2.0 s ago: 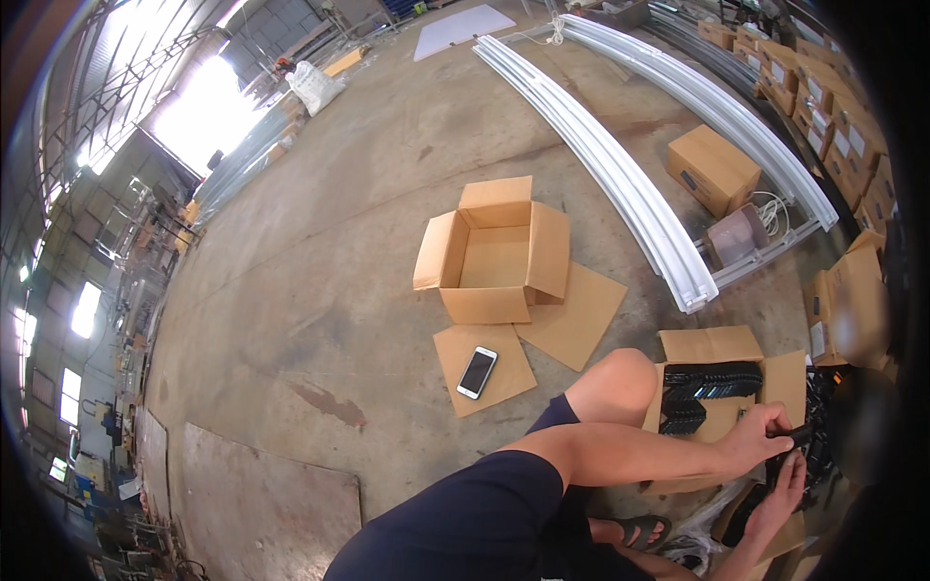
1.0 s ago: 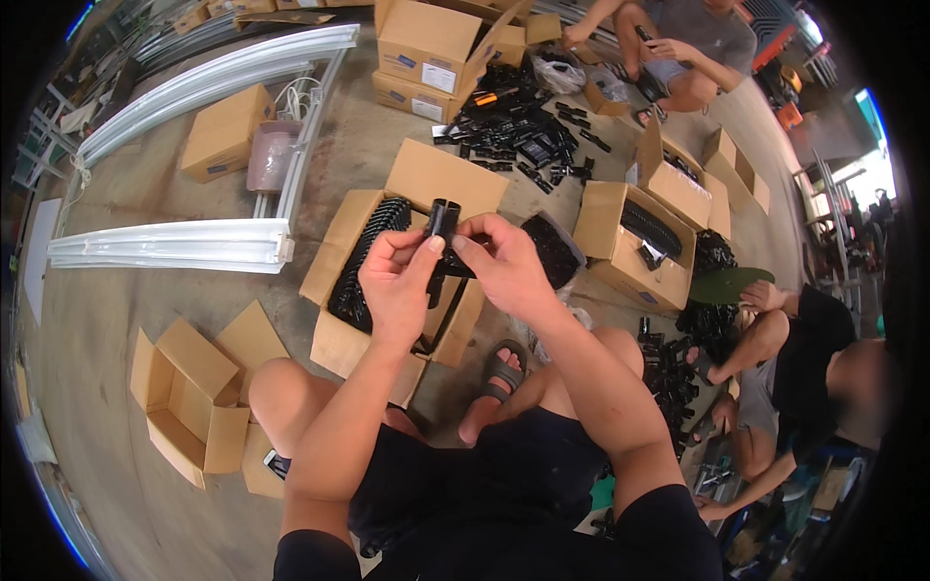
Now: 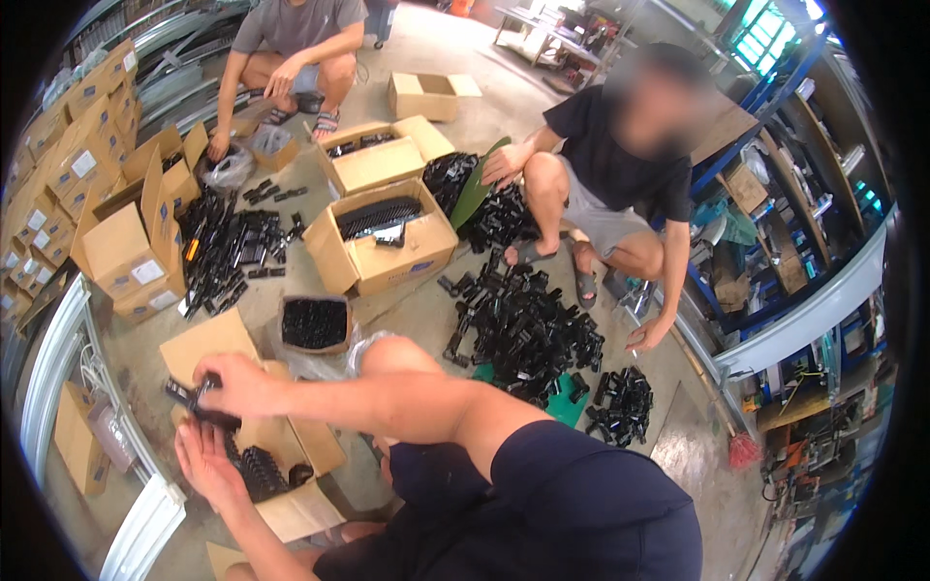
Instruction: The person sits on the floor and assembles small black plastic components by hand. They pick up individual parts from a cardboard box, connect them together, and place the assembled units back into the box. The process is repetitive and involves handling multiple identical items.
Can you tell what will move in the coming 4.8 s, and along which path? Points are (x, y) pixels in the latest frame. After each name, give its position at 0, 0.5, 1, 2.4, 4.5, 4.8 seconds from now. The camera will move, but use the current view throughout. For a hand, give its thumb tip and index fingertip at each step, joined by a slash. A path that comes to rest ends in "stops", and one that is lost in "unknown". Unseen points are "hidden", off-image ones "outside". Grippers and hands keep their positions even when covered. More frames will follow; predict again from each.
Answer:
black T-shaped connector: (202, 405) (310, 259) (594, 400) hidden hidden hidden
left hand: (182, 430)/(186, 417) (215, 429)/(216, 418) (245, 463)/(246, 452) (257, 578)/(258, 575) (228, 580)/(253, 565) outside/(265, 573)
right hand: (207, 397)/(203, 376) (318, 262)/(324, 236) (593, 400)/(603, 395) (404, 375)/(402, 361) (396, 299)/(399, 311) (382, 307)/(385, 325)

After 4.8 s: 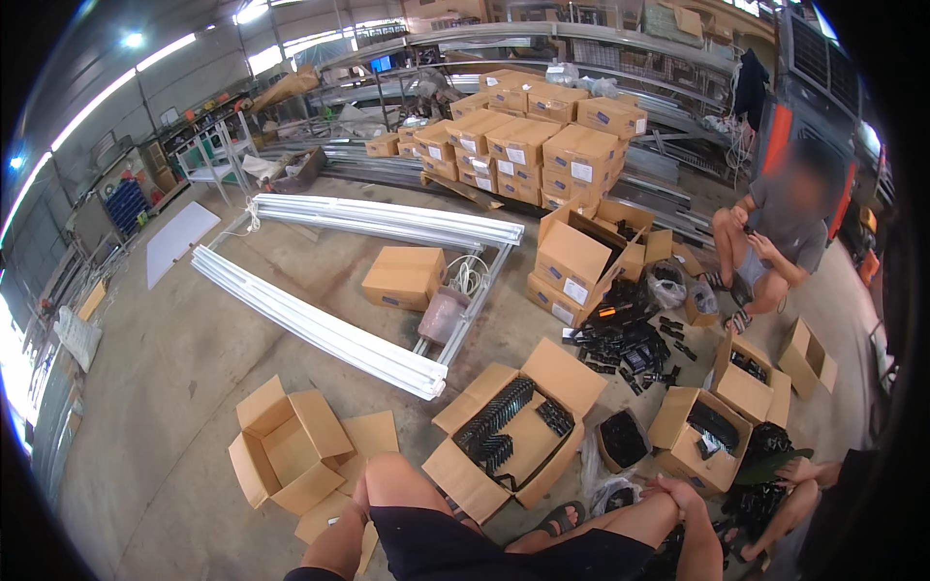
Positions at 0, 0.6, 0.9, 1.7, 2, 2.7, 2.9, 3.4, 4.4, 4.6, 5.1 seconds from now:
left hand: (367, 463)/(394, 468) (364, 476)/(395, 475) (365, 479)/(398, 478) (376, 521)/(404, 520) (372, 503)/(374, 484) (433, 498)/(415, 480) (437, 525)/(417, 510) (449, 533)/(439, 521) (467, 550)/(461, 537) stops
right hand: (660, 475)/(646, 485) (663, 478)/(648, 490) (670, 483)/(650, 492) (672, 517)/(658, 510) (640, 549)/(657, 539) (598, 526)/(619, 512) (576, 535)/(589, 523) (541, 534)/(549, 528) (501, 545)/(507, 545) (498, 552)/(507, 547) (496, 557)/(510, 546)

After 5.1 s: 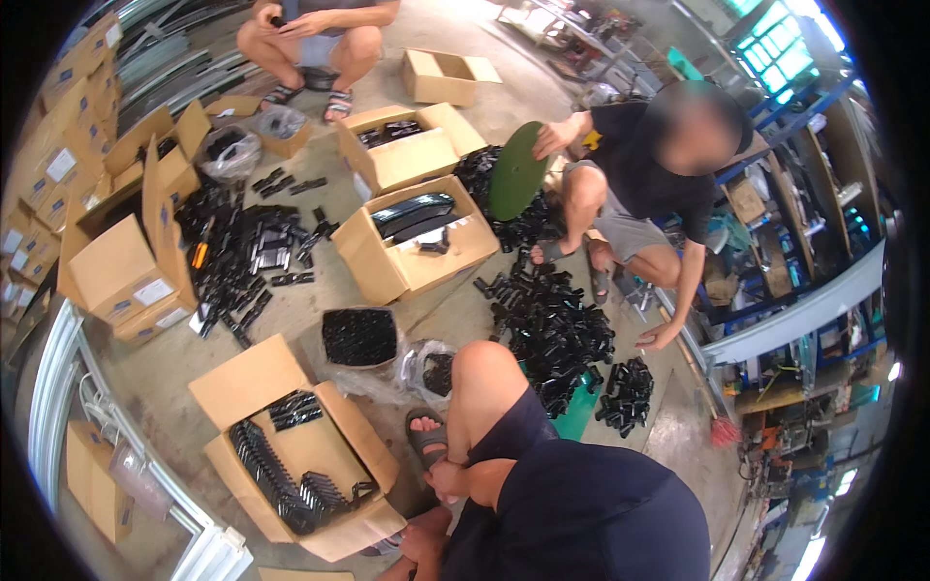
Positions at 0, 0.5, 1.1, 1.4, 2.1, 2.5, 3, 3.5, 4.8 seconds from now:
left hand: (437, 531)/(419, 529) (439, 515)/(426, 524) (434, 528)/(398, 519) (440, 529)/(404, 519) (449, 526)/(416, 514) (441, 519)/(420, 515) (442, 519)/(417, 519) (437, 512)/(413, 516) (440, 510)/(410, 511)
right hand: (442, 486)/(432, 469) (445, 485)/(426, 466) (444, 474)/(414, 459) (447, 479)/(423, 464) (453, 486)/(437, 473) (441, 488)/(438, 479) (428, 480)/(427, 471) stops

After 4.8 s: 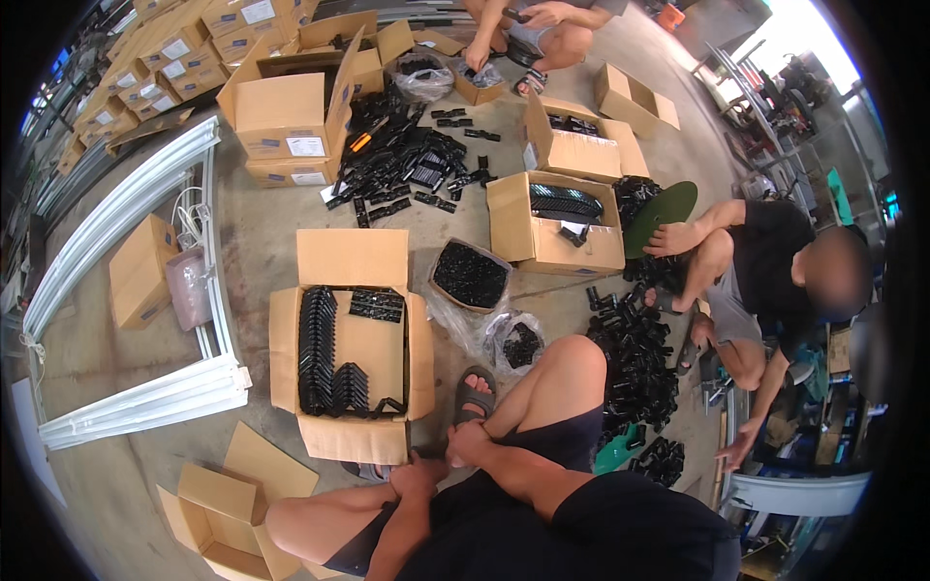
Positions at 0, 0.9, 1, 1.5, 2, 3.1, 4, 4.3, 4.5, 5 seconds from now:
left hand: (438, 468)/(410, 455) (427, 484)/(409, 452) (427, 487)/(409, 454) (435, 478)/(413, 456) (431, 467)/(417, 456) (433, 482)/(411, 453) (433, 477)/(417, 458) (430, 472)/(412, 463) (428, 485)/(408, 456) (434, 486)/(414, 456)

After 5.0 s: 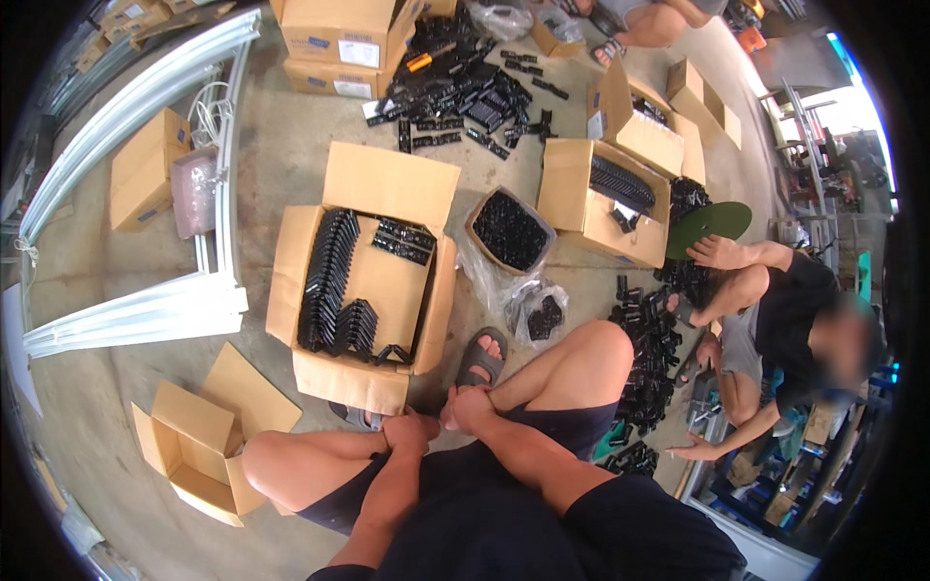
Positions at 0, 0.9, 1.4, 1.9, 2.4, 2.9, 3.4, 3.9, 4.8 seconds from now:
left hand: (419, 441)/(405, 406) (412, 424)/(401, 393) (423, 427)/(405, 406) (423, 432)/(408, 408) (425, 426)/(416, 414) (418, 413)/(406, 392) (419, 408)/(408, 392) (429, 420)/(415, 407) (417, 432)/(404, 408)

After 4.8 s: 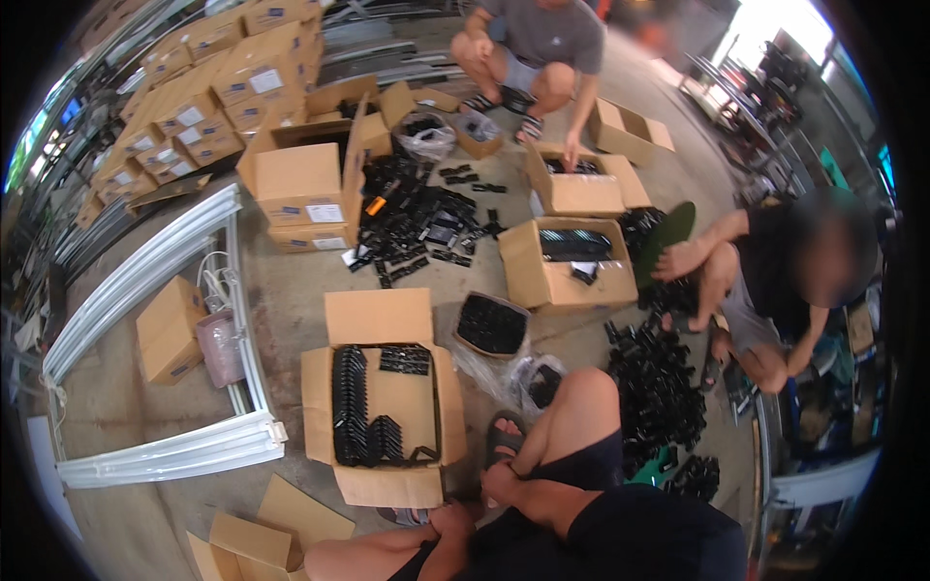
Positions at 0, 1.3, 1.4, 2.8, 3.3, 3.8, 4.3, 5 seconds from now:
left hand: (466, 521)/(449, 504) (469, 525)/(448, 499) (469, 525)/(448, 499) (391, 456)/(403, 465) (394, 442)/(401, 438) (450, 491)/(437, 490) (456, 525)/(436, 516) (467, 539)/(443, 507)
right hand: (496, 496)/(490, 480) (505, 496)/(493, 477) (506, 496)/(494, 478) (490, 479)/(491, 474) (492, 477)/(489, 470) (501, 477)/(498, 470) (514, 477)/(494, 451) (513, 479)/(496, 464)

